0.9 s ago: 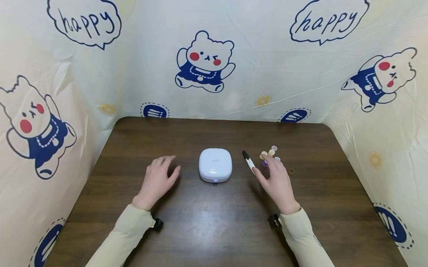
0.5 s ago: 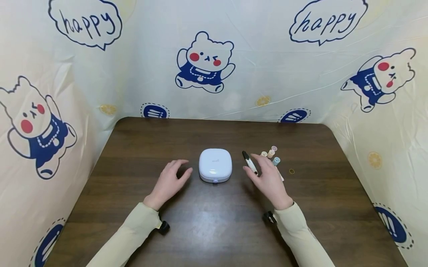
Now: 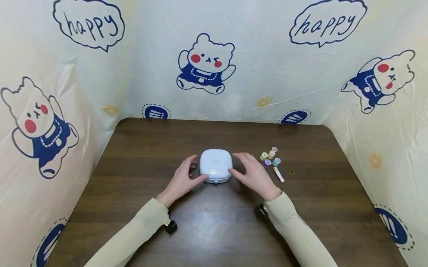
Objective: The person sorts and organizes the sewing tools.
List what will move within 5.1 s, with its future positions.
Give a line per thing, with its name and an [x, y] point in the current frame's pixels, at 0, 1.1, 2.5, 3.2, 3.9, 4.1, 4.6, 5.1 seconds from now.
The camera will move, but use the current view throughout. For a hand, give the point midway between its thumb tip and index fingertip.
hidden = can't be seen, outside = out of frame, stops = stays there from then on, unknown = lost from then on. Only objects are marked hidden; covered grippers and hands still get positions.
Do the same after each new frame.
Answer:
right hand: [225, 163] [214, 165] [210, 166] [210, 165] [215, 162] [216, 161] [218, 158] [222, 149]

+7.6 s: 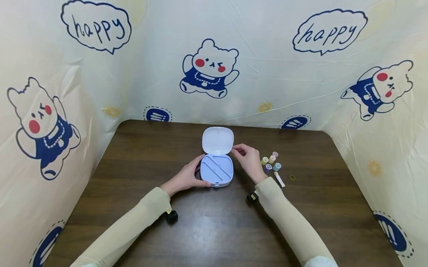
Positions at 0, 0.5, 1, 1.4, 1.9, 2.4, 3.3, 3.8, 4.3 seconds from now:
lavender inner tray with dividers: [217, 169] [217, 169] [217, 169] [217, 170] [217, 170] [218, 170] [222, 169] [230, 167] [243, 165]
right hand: [226, 149] [222, 164] [217, 172] [216, 174] [216, 173] [216, 173] [220, 171] [229, 171] [242, 170]

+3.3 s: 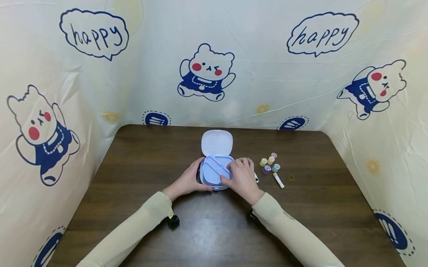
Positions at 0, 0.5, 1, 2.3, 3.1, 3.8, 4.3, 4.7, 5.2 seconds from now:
lavender inner tray with dividers: [219, 170] [227, 168] [240, 166] [278, 161] [298, 161] [302, 165] stops
right hand: [218, 173] [227, 173] [241, 171] [278, 169] [298, 167] [303, 169] stops

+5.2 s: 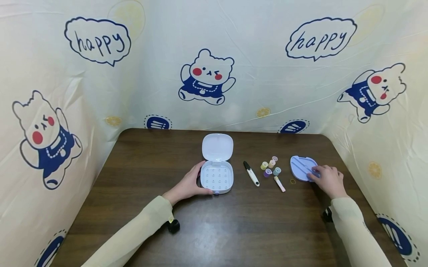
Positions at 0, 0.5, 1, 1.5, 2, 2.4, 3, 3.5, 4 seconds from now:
right hand: [305, 173] [299, 172] [290, 173] [281, 174] [275, 172] stops

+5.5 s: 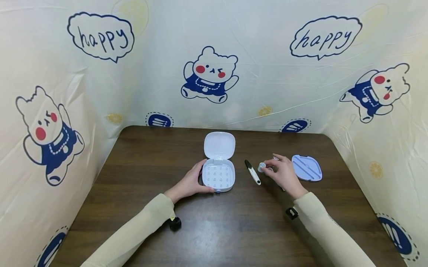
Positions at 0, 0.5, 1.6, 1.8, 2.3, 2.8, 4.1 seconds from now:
teal thread spool: [261, 167] [253, 166] [235, 166] [232, 165] [226, 164] [219, 165] [211, 166]
right hand: [257, 167] [248, 167] [230, 167] [227, 166] [220, 166] [214, 167] [205, 167]

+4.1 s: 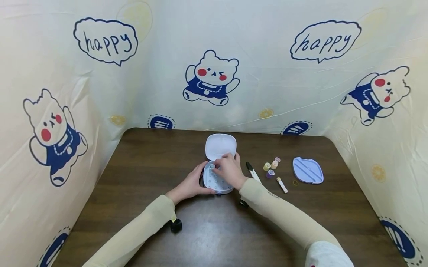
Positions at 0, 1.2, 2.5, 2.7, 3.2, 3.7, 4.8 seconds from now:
right hand: [207, 169] [205, 167] [208, 167] [210, 167] [219, 167] [228, 168] [253, 172]

